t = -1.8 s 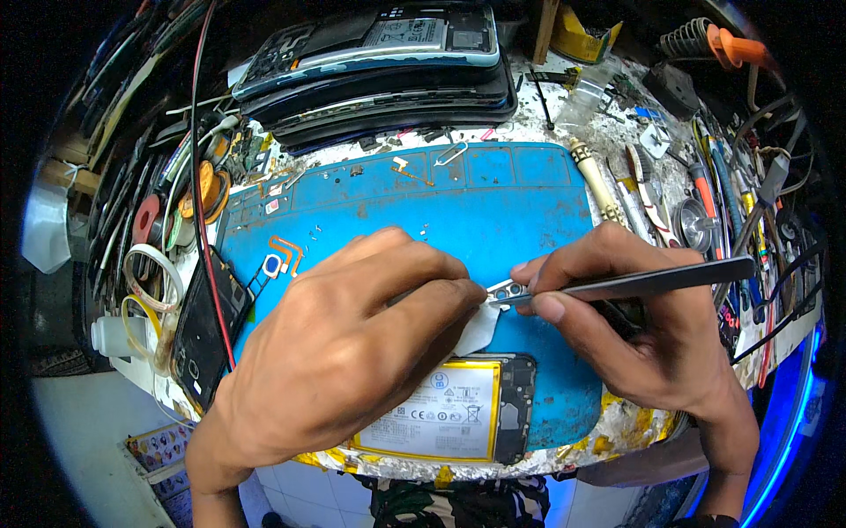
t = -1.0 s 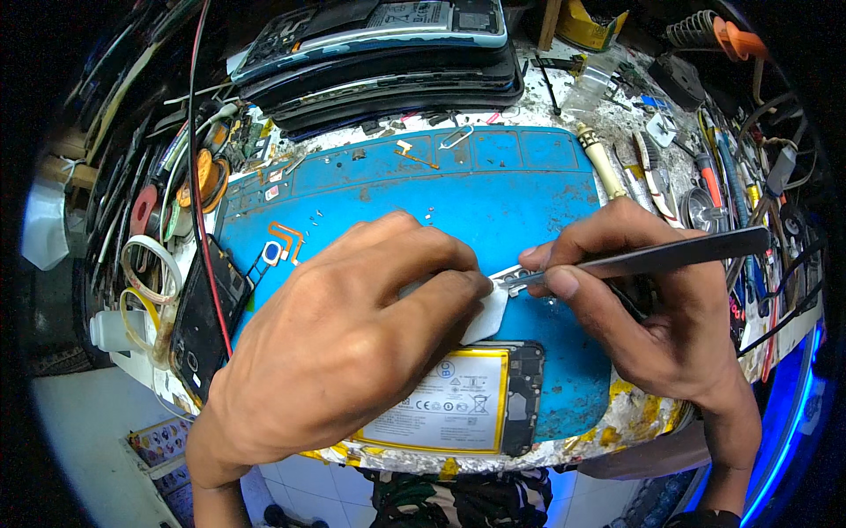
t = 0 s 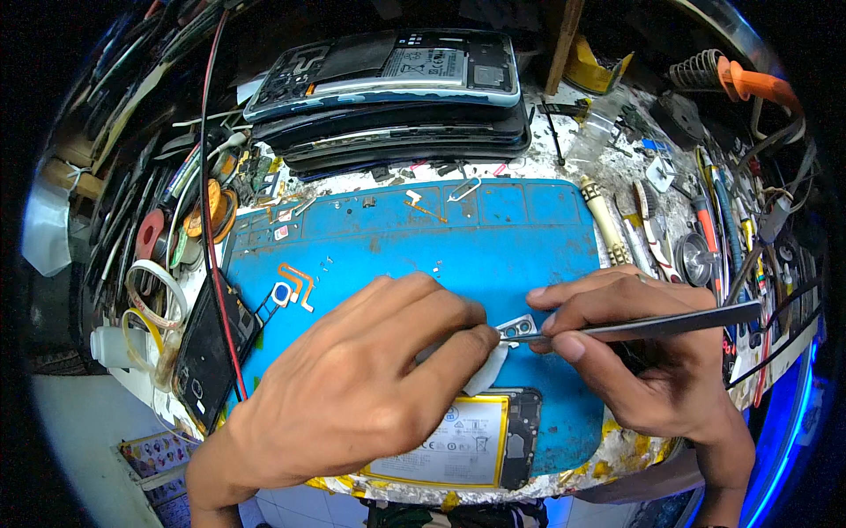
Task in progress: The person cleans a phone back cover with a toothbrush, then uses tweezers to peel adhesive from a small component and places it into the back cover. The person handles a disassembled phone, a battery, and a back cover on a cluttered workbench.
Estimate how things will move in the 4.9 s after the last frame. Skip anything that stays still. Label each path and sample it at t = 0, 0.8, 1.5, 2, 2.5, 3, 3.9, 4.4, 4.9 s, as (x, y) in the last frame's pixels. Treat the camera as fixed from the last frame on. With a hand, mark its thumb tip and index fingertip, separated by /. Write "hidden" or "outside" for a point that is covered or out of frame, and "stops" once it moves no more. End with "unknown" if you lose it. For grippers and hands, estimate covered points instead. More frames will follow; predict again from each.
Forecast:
metal tweezers: (634, 327) (630, 321) (633, 312) (633, 304) (629, 304) (627, 303) (631, 310) stops
right hand: (559, 343)/(556, 331) (555, 339)/(551, 331) (555, 334)/(551, 320) (558, 329)/(552, 320) (554, 330)/(548, 313) (553, 330)/(546, 313) (556, 329)/(549, 319) stops

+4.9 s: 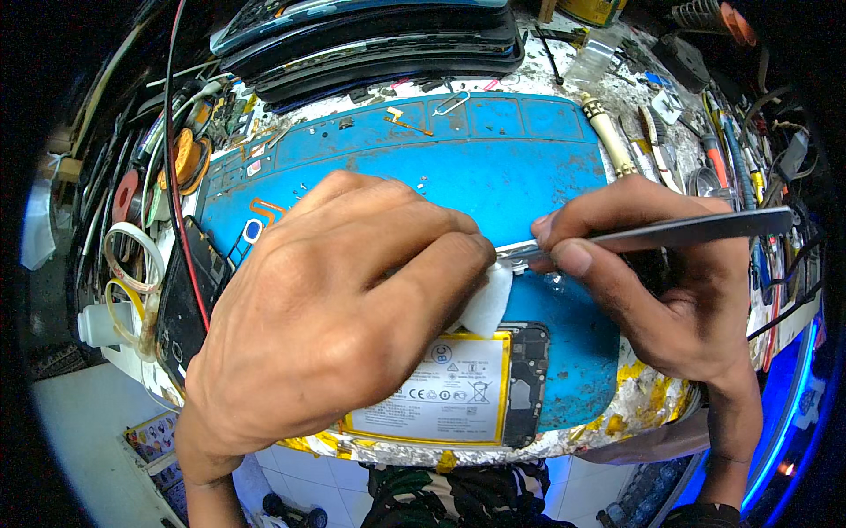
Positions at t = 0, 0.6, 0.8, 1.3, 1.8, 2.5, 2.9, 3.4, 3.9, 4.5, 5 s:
metal tweezers: (648, 236) (685, 208) (683, 227) (663, 234) (657, 212) (646, 213) (642, 220) (666, 194) (635, 211) (622, 224) (623, 225)
white cleaning cloth: (486, 300) (436, 288) (457, 302) (501, 295) (494, 288) (495, 291) (493, 292) (476, 284) (481, 293) stops
left hand: (441, 299)/(466, 257) (402, 272)/(410, 241) (429, 301)/(432, 261) (457, 302)/(485, 253) (452, 295)/(485, 253) (466, 290)/(487, 249) (464, 293)/(486, 250) (441, 274)/(466, 243) (446, 291)/(478, 254) (441, 294)/(475, 251) (439, 297)/(474, 253)
right hand: (566, 257)/(558, 248) (612, 215)/(607, 211) (605, 238)/(603, 233) (584, 253)/(573, 245) (584, 237)/(579, 237) (578, 240)/(573, 239) (578, 241)/(571, 237) (589, 218)/(577, 214) (572, 242)/(563, 237) (561, 256)/(554, 241) (567, 254)/(557, 240)

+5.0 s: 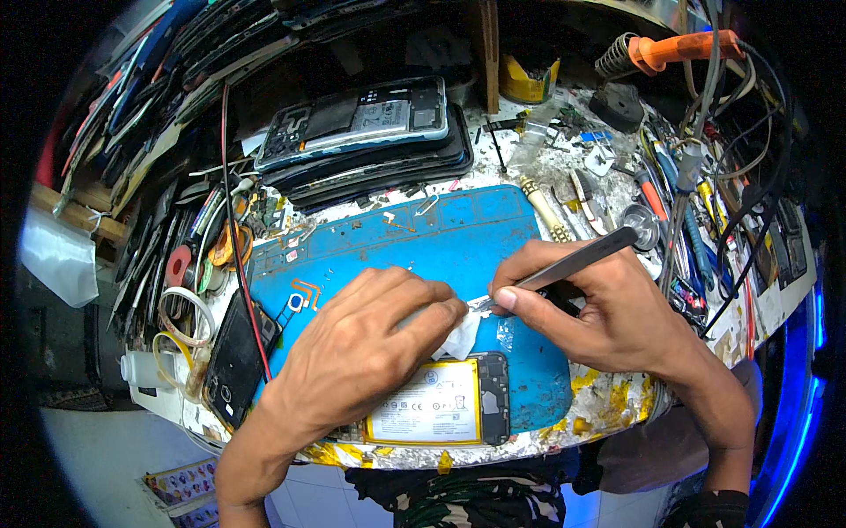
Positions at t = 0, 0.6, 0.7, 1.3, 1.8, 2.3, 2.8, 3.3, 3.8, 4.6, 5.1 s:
metal tweezers: (555, 272) (554, 270) (555, 272) (583, 245) (570, 254) (559, 258) (552, 263) (551, 260) (550, 260) (574, 232) (570, 232)
white cleaning cloth: (457, 338) (459, 336) (457, 338) (426, 329) (457, 331) (460, 329) (465, 323) (464, 323) (465, 323) (452, 327) (470, 327)
left hand: (430, 343)/(451, 309) (436, 342)/(452, 309) (433, 343)/(453, 309) (385, 317)/(423, 299) (436, 326)/(454, 299) (436, 330)/(452, 304) (462, 334)/(457, 306) (463, 334)/(457, 303) (461, 333)/(456, 304) (443, 323)/(444, 300) (457, 326)/(462, 302)
right hand: (513, 301)/(509, 292) (513, 299)/(507, 294) (513, 298)/(507, 294) (533, 275)/(534, 281) (518, 278)/(515, 273) (508, 292)/(510, 286) (508, 291)/(506, 283) (507, 292)/(510, 284) (508, 293)/(510, 283) (523, 270)/(527, 270) (521, 271)/(525, 269)

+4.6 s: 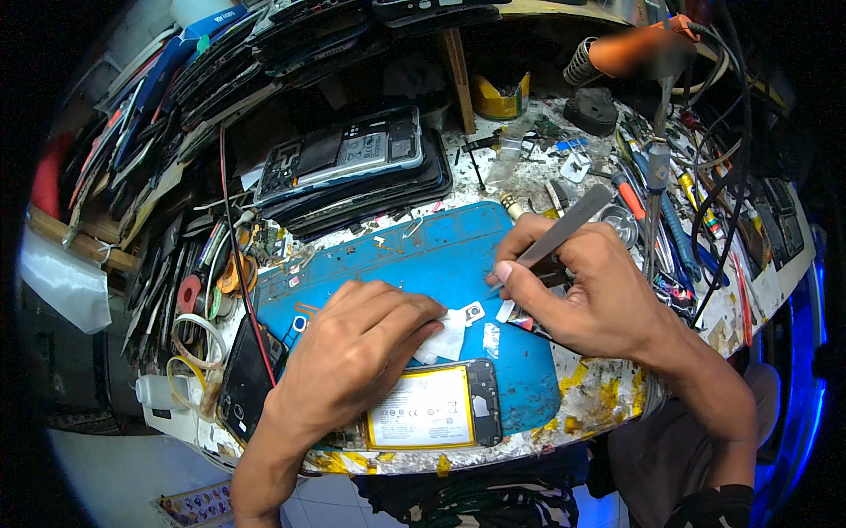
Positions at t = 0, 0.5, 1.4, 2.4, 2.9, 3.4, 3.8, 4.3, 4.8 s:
metal tweezers: (550, 240) (546, 241) (529, 272) (535, 261) (529, 267) (531, 265) (531, 267) (531, 272) (473, 252)
white cleaning cloth: (443, 338) (460, 337) (461, 333) (453, 329) (453, 330) (453, 328) (454, 328) (454, 328) (414, 323)
left hand: (434, 335)/(434, 314) (448, 337)/(450, 315) (455, 345)/(453, 312) (453, 343)/(455, 301) (453, 340)/(451, 301) (457, 341)/(456, 301) (454, 341)/(454, 304) (455, 341)/(456, 308) (420, 335)/(416, 306)
right hand: (503, 280)/(509, 280) (501, 281)/(507, 280) (489, 304)/(491, 298) (491, 294)/(494, 289) (490, 298)/(493, 293) (492, 299)/(495, 290) (493, 299)/(494, 289) (495, 305)/(494, 298) (470, 304)/(487, 302)

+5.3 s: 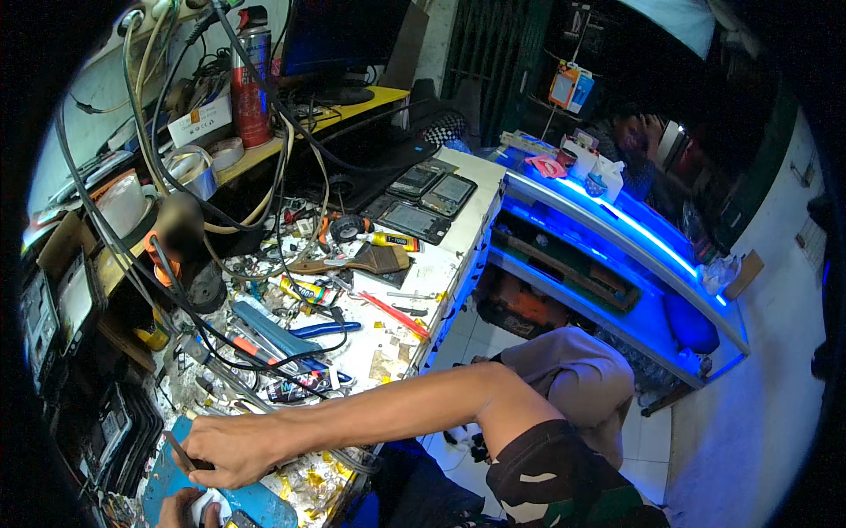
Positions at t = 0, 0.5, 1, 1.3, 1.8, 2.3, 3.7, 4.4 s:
metal tweezers: (178, 451) (179, 452) (186, 438) (185, 399) (202, 428) (233, 471) (208, 475) (211, 459)
white cleaning cloth: (210, 504) (207, 506) (211, 505) (172, 491) (214, 514) (208, 518) outside outside
small camera lens cover: (218, 486) (218, 486) (218, 486) (218, 486) (218, 486) (222, 492) (214, 507) (215, 499)
left hand: (210, 514)/(190, 497) (208, 509)/(194, 493) (201, 507)/(190, 495) (165, 486)/(159, 475) (214, 511)/(203, 502) (234, 519)/(207, 494) outside/(192, 503) (223, 527)/(195, 500)
right hand: (200, 483)/(208, 473) (203, 483)/(213, 475) (196, 471)/(204, 464) (180, 437)/(182, 432) (204, 458)/(206, 452) (240, 488)/(222, 478) (231, 509)/(212, 485) (221, 494)/(215, 470)

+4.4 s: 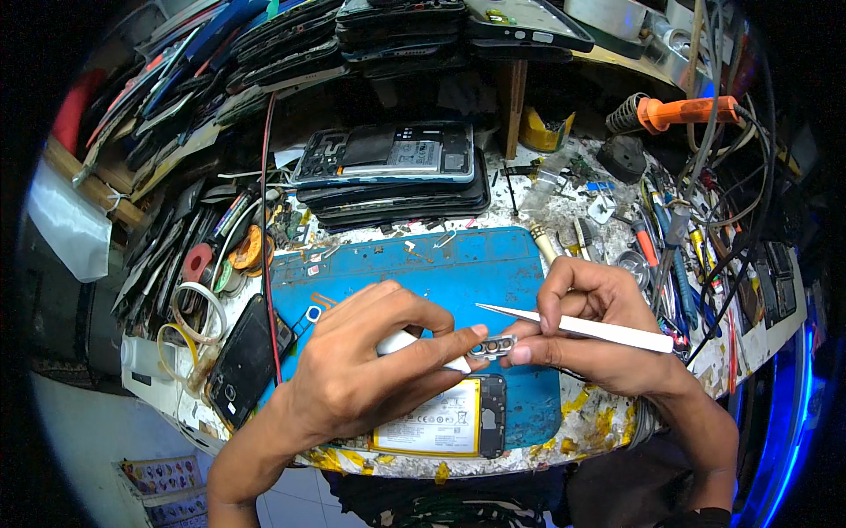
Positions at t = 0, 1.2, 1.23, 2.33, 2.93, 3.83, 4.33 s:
metal tweezers: (576, 325) (536, 267) (536, 267) hidden hidden hidden hidden
white cleaning cloth: (410, 346) (415, 343) (416, 344) (352, 356) hidden hidden hidden
small camera lens cover: (492, 347) (484, 333) (485, 335) (554, 317) (297, 411) (236, 378) (235, 380)
black phone back cover: (247, 360) (247, 360) (247, 360) (247, 360) (270, 348) (281, 370) (279, 366)
left hand: (451, 374)/(476, 333) (465, 328)/(454, 335) (464, 329)/(454, 335) (372, 438)/(367, 407) (257, 419)/(204, 386) (272, 431)/(207, 385) (272, 430)/(209, 387)
right hand: (515, 353)/(538, 326) (504, 347)/(499, 317) (503, 348)/(499, 318) (573, 321)/(570, 302) (322, 408)/(302, 402) (257, 376)/(236, 372) (265, 376)/(232, 376)

